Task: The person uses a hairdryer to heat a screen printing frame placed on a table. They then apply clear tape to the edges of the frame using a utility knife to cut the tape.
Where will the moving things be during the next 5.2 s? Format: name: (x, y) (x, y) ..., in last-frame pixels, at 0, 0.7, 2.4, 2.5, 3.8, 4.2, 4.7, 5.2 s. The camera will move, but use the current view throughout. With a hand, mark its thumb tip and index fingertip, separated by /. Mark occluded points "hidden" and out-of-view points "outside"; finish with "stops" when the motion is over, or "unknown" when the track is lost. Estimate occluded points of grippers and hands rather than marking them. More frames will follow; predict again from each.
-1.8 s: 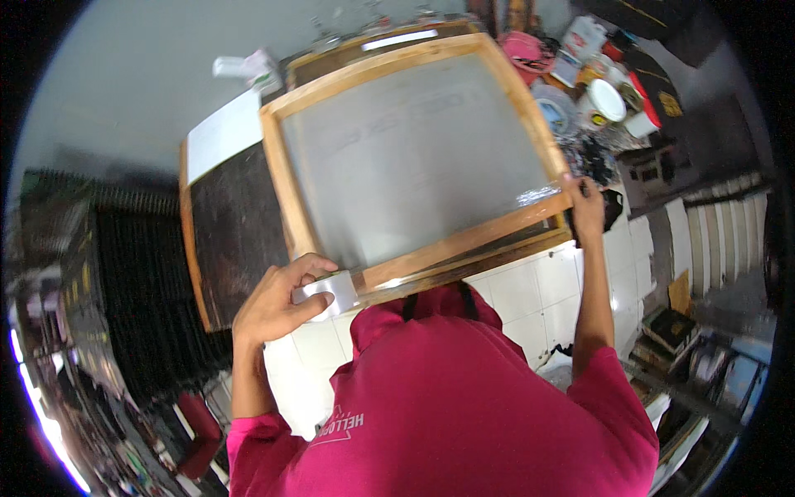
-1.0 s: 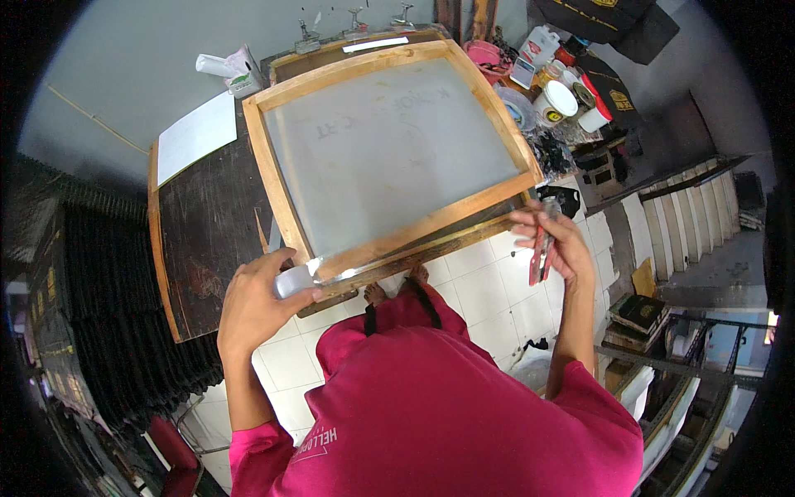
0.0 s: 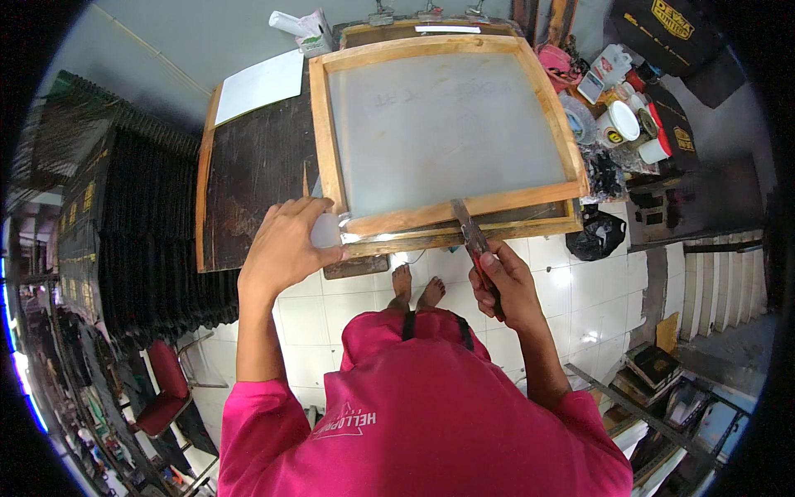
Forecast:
roll of clear tape: (320, 231) (329, 229) (349, 219) (358, 216) (354, 173) (312, 187) (328, 199) (330, 199)
red utility knife: (477, 252) (373, 253) (410, 181) (415, 178) (585, 141) (590, 142) (364, 206) (361, 211)
strip of clear tape: hidden hidden hidden hidden (484, 162) (455, 168) (435, 163) (445, 162)
left hand: (342, 259)/(327, 208) (331, 257)/(333, 219) (361, 243)/(364, 190) (368, 241)/(370, 187) (358, 168)/(370, 152) (328, 195)/(322, 168) (330, 207)/(325, 181) (336, 205)/(328, 183)
right hand: (485, 253)/(476, 257) (372, 284)/(384, 257) (376, 206)/(381, 210) (382, 203)/(388, 208) (568, 152)/(576, 156) (569, 147)/(588, 139) (367, 240)/(370, 198) (368, 253)/(370, 208)

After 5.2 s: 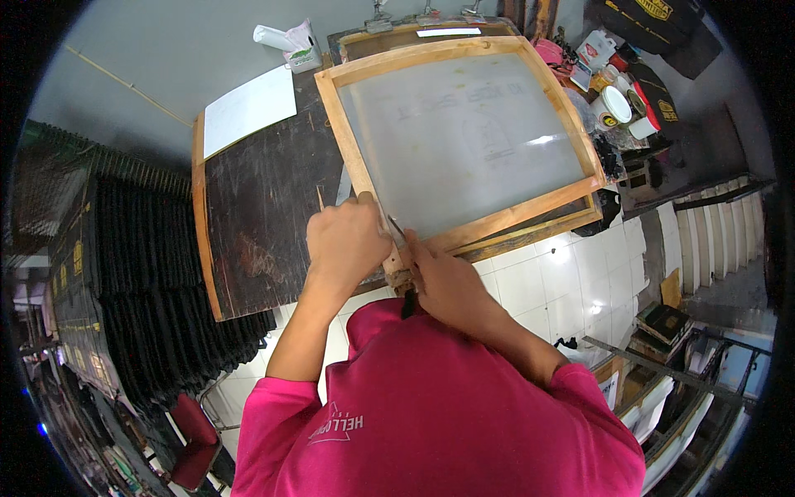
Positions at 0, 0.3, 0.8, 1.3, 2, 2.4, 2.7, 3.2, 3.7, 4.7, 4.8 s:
roll of clear tape: (368, 227) (370, 227) (368, 241) (331, 234) (299, 231) (328, 233) (325, 233) (325, 233) (325, 233) hidden hidden
red utility knife: (400, 234) (528, 204) (423, 19) (424, 30) (424, 42) stops
strip of clear tape: (484, 174) (485, 178) hidden hidden (389, 207) (533, 193) (447, 211) (492, 191) (500, 195) (420, 69) (418, 72)
left hand: (378, 233)/(364, 211) (378, 236)/(361, 211) (369, 242)/(361, 213) (364, 243)/(361, 214) (330, 242)/(314, 207) (360, 233)/(343, 216) (413, 216)/(381, 186) (475, 235)/(470, 223) (450, 245)/(451, 218) (326, 95)/(322, 99) (323, 95)/(320, 100)
right hand: (421, 277)/(413, 230) (527, 224)/(528, 197) (438, 27)/(433, 16) (384, 73)/(381, 67) (463, 175)/(456, 170) (536, 175)/(529, 165) (500, 186)/(497, 171) (549, 123)/(528, 92) (583, 140)/(574, 132) (516, 47)/(516, 49) (516, 48)/(516, 50)

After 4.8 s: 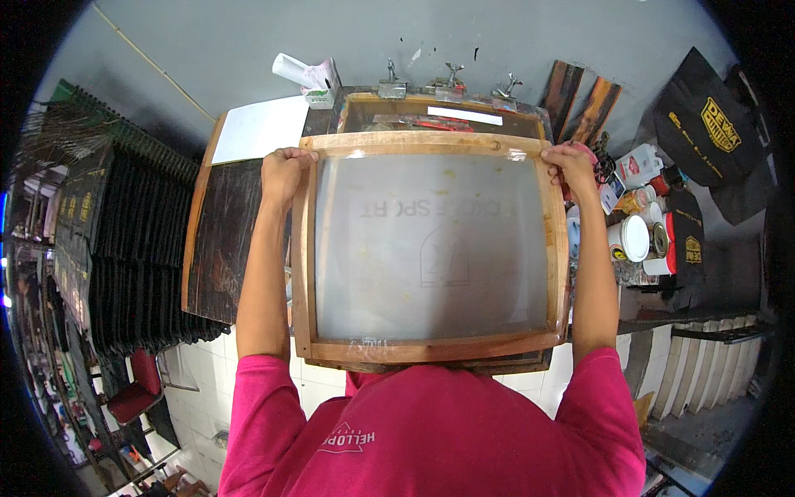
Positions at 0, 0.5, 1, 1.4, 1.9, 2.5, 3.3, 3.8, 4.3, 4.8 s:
left hand: (314, 155)/(310, 159) (318, 161)/(313, 156) (319, 163)/(313, 153) (318, 167)/(314, 154) (346, 167)/(340, 160) (344, 162)/(346, 157) (236, 248)/(235, 236) (267, 257)/(269, 254) (271, 257)/(270, 249) (341, 327)/(331, 314)
right hand: (544, 152)/(545, 154) (538, 156)/(543, 155) (533, 161)/(536, 158) (532, 160)/(541, 151) (492, 171)/(497, 163) (489, 177)/(489, 173) (631, 208)/(641, 194) (619, 207)/(629, 187) (624, 205)/(635, 188) (582, 291)/(579, 276)

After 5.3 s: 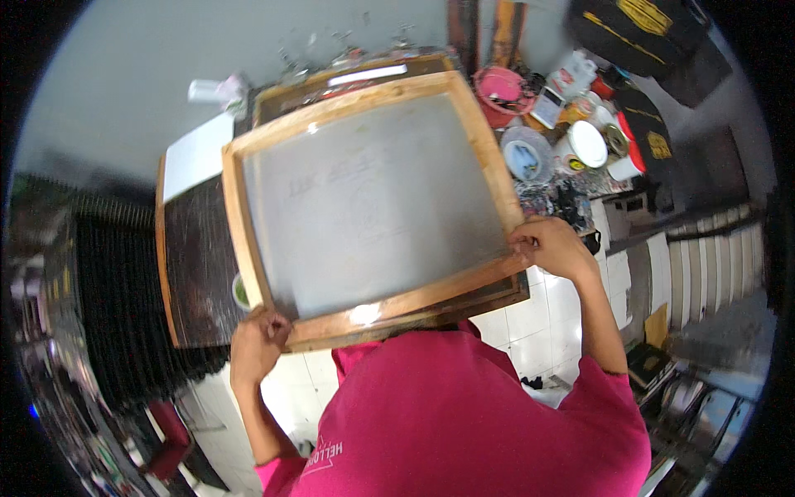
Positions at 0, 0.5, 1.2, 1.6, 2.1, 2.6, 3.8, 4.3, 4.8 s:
strip of clear tape: (400, 302) (411, 311) (397, 307) (394, 305) (392, 300) (392, 300) (390, 298) (388, 295) (381, 297)
left hand: (285, 329)/(281, 324) (279, 346)/(275, 342) (277, 329)/(276, 329) (274, 327)/(270, 327) (278, 321)/(274, 320) (280, 319)/(277, 313) (369, 331)/(355, 268) (314, 349)/(295, 291) (350, 346)/(329, 287)
right hand: (521, 250)/(516, 240) (571, 270)/(569, 263) (528, 254)/(529, 254) (521, 251)/(523, 247) (512, 246)/(517, 242) (511, 246)/(516, 243) (435, 308)/(424, 278) (517, 276)/(508, 247) (461, 303)/(451, 273)

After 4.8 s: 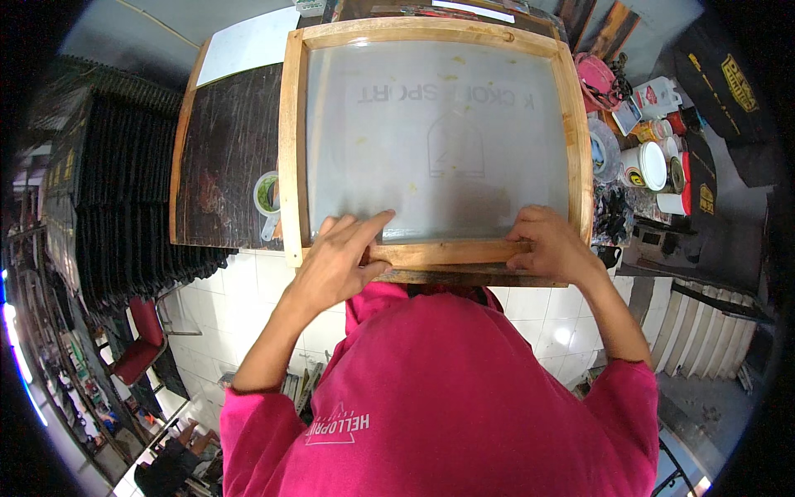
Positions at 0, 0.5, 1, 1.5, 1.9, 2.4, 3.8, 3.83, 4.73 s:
strip of clear tape: (441, 237) (438, 241) (440, 238) (452, 245) (452, 245) (452, 245) (444, 250) (445, 250) (457, 247)
strip of clear tape: (429, 42) (429, 42) (429, 42) (429, 42) (429, 42) (429, 42) (438, 49) (440, 49) (449, 43)
left hand: (381, 281)/(379, 210) (325, 271)/(288, 213) (342, 275)/(335, 240) (344, 278)/(337, 249) (352, 174)/(341, 138) (356, 76)/(347, 64) (319, 57)/(340, 30) (320, 56)/(341, 29) (467, 215)/(475, 178)
right hand: (508, 270)/(507, 236) (352, 267)/(349, 251) (466, 268)/(467, 249) (558, 265)/(558, 241) (497, 171)/(501, 136) (461, 73)/(466, 60) (533, 76)/(535, 71) (539, 73)/(542, 68) (586, 175)/(602, 156)

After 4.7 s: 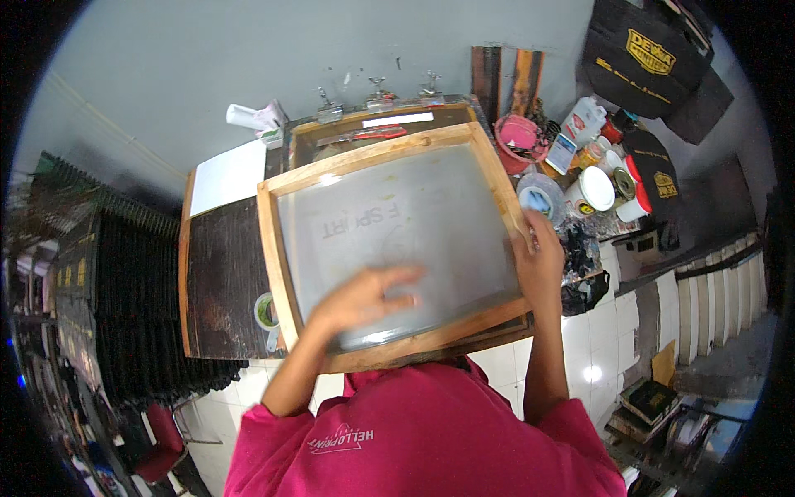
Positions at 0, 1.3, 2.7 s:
wooden screen printing frame: (395, 246) (432, 225) (403, 322)
roll of clear tape: (267, 311) (275, 306) (310, 356)
strip of clear tape: (416, 332) (335, 299) (324, 331)
strip of clear tape: (373, 165) (566, 126) (489, 295)
left hand: (418, 304)/(421, 272) (273, 327)/(261, 313) (299, 391)/(301, 383)
right hand: (517, 234)/(527, 210) (602, 185)/(629, 194) (437, 331)/(444, 290)

